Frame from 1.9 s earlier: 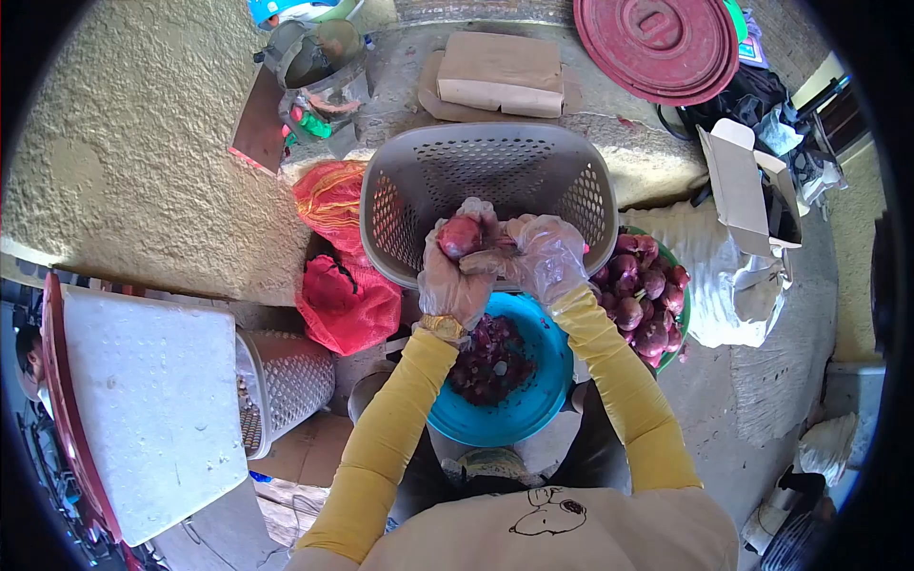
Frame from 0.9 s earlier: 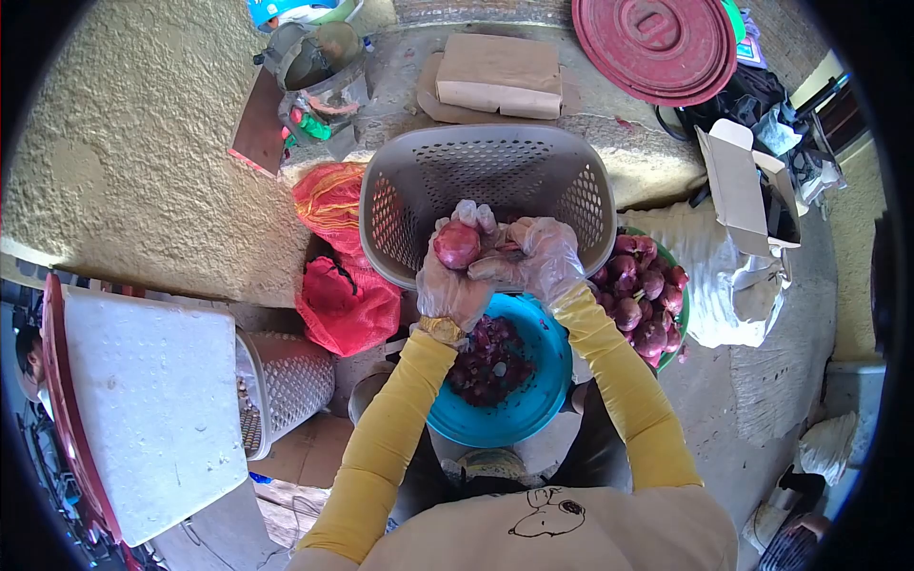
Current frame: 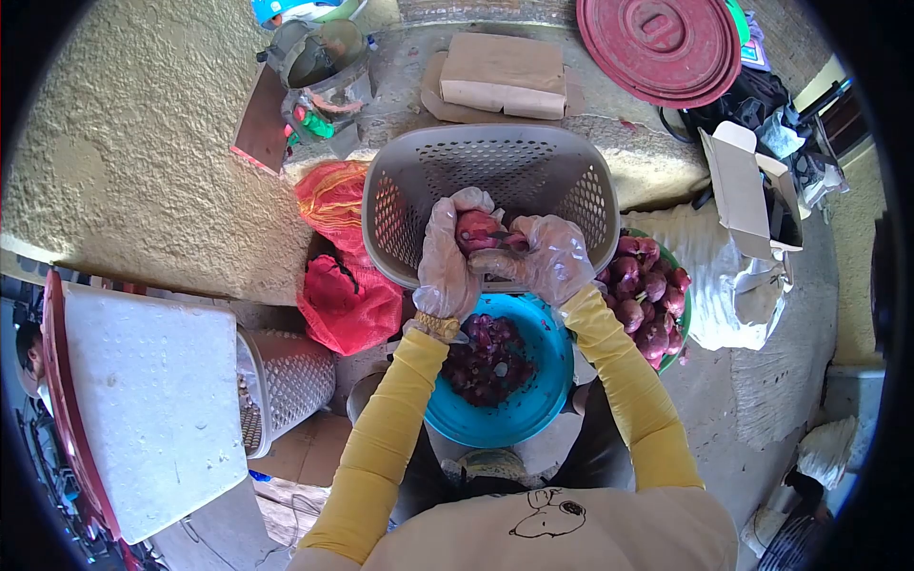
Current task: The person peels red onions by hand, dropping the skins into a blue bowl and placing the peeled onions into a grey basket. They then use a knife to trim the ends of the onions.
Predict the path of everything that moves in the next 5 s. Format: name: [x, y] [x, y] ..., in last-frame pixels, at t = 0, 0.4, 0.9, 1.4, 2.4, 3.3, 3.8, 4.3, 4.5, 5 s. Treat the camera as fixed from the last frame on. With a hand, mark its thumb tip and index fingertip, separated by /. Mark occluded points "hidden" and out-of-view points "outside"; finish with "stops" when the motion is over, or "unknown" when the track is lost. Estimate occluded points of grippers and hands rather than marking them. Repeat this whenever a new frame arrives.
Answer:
right hand: [475, 273]/[515, 243] [476, 270]/[509, 239] [483, 261]/[507, 246] [480, 271]/[508, 251] [487, 254]/[505, 259] [484, 262]/[511, 248] [486, 263]/[508, 260] [481, 276]/[511, 241] [483, 270]/[518, 243] [487, 255]/[499, 242]

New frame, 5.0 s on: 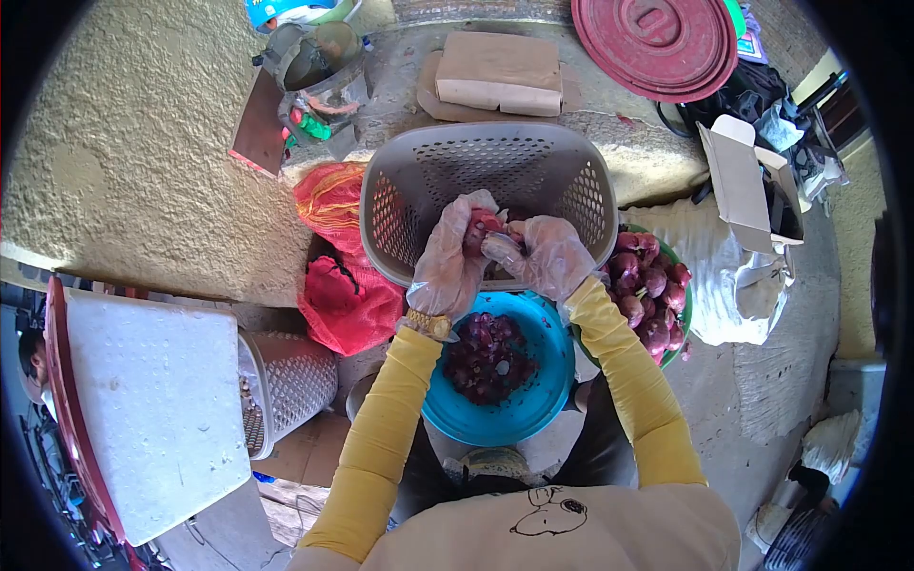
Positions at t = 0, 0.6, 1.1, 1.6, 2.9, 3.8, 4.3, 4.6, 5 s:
red onion: [481, 228] [485, 228] [486, 233] [487, 245] [478, 239] [478, 238] [482, 248] stops
small knife with pink handle: [508, 233] [511, 227] [514, 226] [514, 248] [504, 243] [505, 241] [511, 252] [513, 258] [511, 265]
left hand: [449, 204]/[481, 199] [463, 202]/[485, 199] [469, 207]/[486, 201] [471, 217]/[493, 215] [450, 204]/[491, 216] [445, 205]/[486, 216] [456, 212]/[490, 219] stops
right hand: [483, 253]/[496, 240] [485, 251]/[515, 230] [491, 243]/[497, 241] [493, 274]/[516, 258] [487, 270]/[505, 241] [487, 269]/[511, 242] [489, 268]/[506, 253] [499, 277]/[522, 257] [498, 292]/[517, 263]

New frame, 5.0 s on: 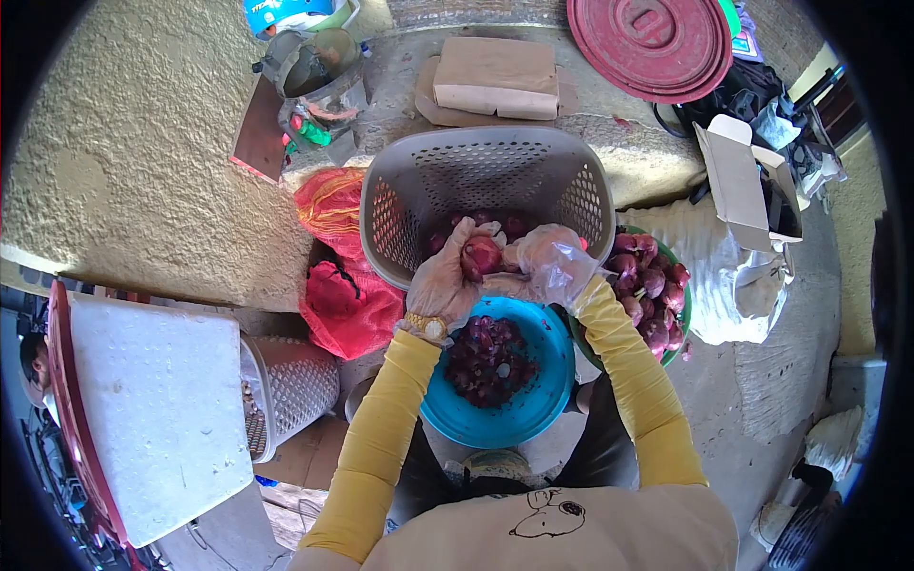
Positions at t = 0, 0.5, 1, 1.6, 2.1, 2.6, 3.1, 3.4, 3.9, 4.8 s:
red onion: [480, 256] [480, 248] [471, 252] [452, 246] [449, 242] [449, 243] [449, 243] [450, 243] [468, 243] [473, 245]
small knife with pink handle: [508, 267] [506, 250] [498, 278] [485, 323] [484, 322] [483, 309] [488, 314] [487, 312] [494, 245] [500, 250]
left hand: [456, 222]/[484, 226] [462, 220]/[491, 225] [458, 222]/[476, 224] [420, 214]/[459, 219] [426, 212]/[456, 210] [430, 216]/[456, 213] [430, 218]/[453, 213] [431, 216]/[453, 213] [449, 218]/[478, 213] [455, 220]/[478, 220]
right hand: [496, 294]/[515, 265] [490, 277]/[511, 244] [484, 305]/[500, 281] [475, 362]/[497, 329] [479, 371]/[495, 326] [473, 338]/[491, 307] [479, 352]/[501, 313] [479, 351]/[497, 311] [470, 277]/[499, 245] [477, 266]/[491, 258]

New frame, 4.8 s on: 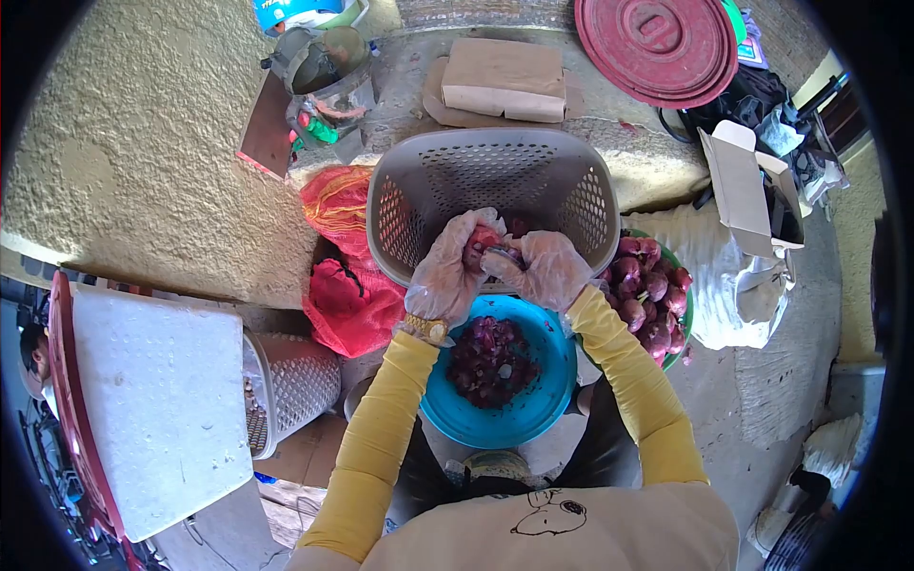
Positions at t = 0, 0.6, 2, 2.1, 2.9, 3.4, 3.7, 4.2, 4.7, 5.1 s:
small knife with pink handle: [507, 250] [515, 272] [503, 274] [502, 283] [505, 240] [503, 238] [503, 240] [510, 237] [507, 241] [509, 247]
left hand: [464, 219]/[486, 219] [472, 233]/[494, 231] [460, 212]/[490, 234] [439, 203]/[475, 221] [450, 211]/[490, 222] [449, 210]/[491, 220] [447, 209]/[490, 219] [436, 206]/[483, 216] [444, 210]/[488, 218] [448, 210]/[490, 226]
right hand: [485, 266]/[498, 258] [497, 293]/[519, 266] [481, 289]/[503, 280] [478, 299]/[504, 281] [480, 263]/[497, 250] [480, 265]/[507, 247] [480, 266]/[507, 248] [490, 260]/[509, 256] [481, 262]/[510, 246] [486, 258]/[494, 260]

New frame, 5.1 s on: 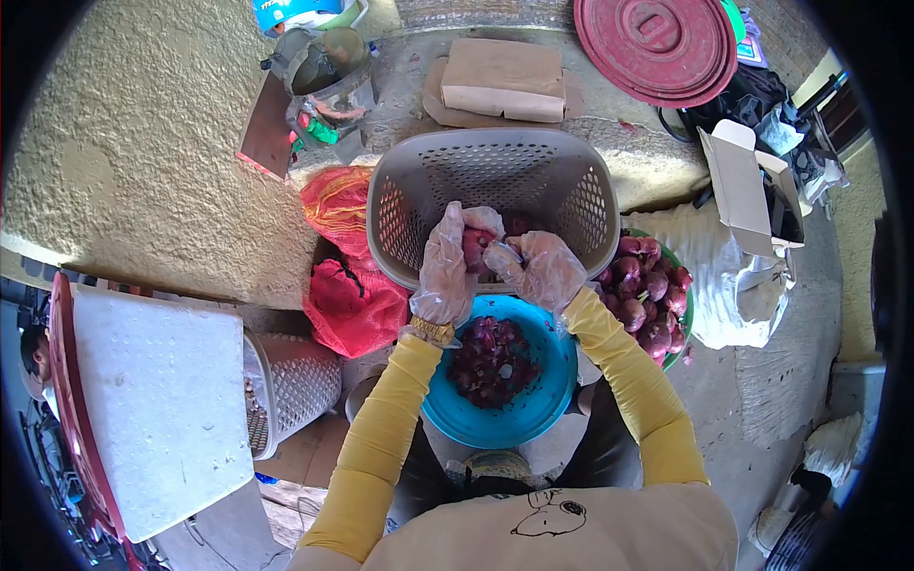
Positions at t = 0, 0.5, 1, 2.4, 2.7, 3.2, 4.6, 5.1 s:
red onion: [476, 247] [463, 248] [467, 247] [477, 250] [470, 241] [478, 244] [458, 245] [455, 246]
small knife with pink handle: [508, 247] [497, 289] [499, 292] [512, 247] [505, 265] [510, 241] [493, 299] [484, 327]
left hand: [447, 210]/[490, 226] [426, 206]/[470, 221] [426, 202]/[473, 216] [447, 213]/[491, 227] [433, 207]/[477, 217] [441, 209]/[486, 218] [427, 208]/[461, 216] [427, 208]/[468, 214]
right hand: [486, 258]/[494, 260] [482, 305]/[499, 285] [482, 319]/[509, 287] [487, 254]/[498, 258] [478, 279]/[497, 279] [482, 265]/[513, 240] [473, 326]/[499, 299] [480, 364]/[497, 329]

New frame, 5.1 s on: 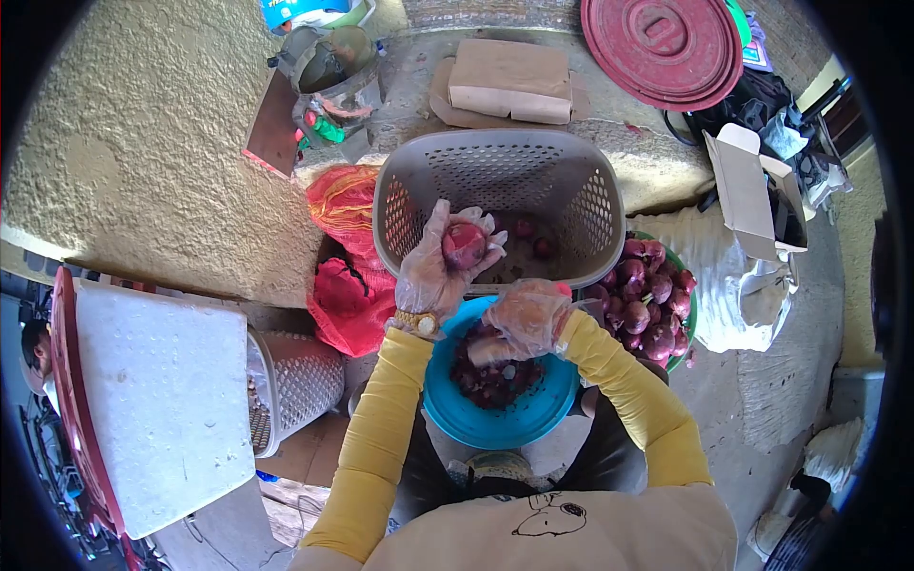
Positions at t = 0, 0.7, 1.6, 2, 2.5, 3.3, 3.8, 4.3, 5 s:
red onion: [463, 246] [455, 238] [479, 247] [484, 249] stops
small knife with pink handle: [490, 327] [500, 240] [506, 245] [512, 260] [508, 246] [508, 247] [509, 246] [515, 250] [514, 258]
left hand: [435, 207]/[475, 214] [418, 206]/[465, 209] [494, 255]/[470, 206] [499, 257]/[474, 207] [504, 256]/[474, 205] [461, 219]/[493, 222] [463, 217]/[494, 222] [453, 214]/[496, 221] [456, 216]/[497, 223]
right hand: [485, 364]/[502, 329] [509, 257]/[508, 270] [490, 276]/[514, 250] [490, 282]/[507, 253] [494, 276]/[515, 247] [501, 279]/[518, 250] [492, 271]/[512, 247] [495, 263]/[505, 257] [494, 284]/[516, 257]

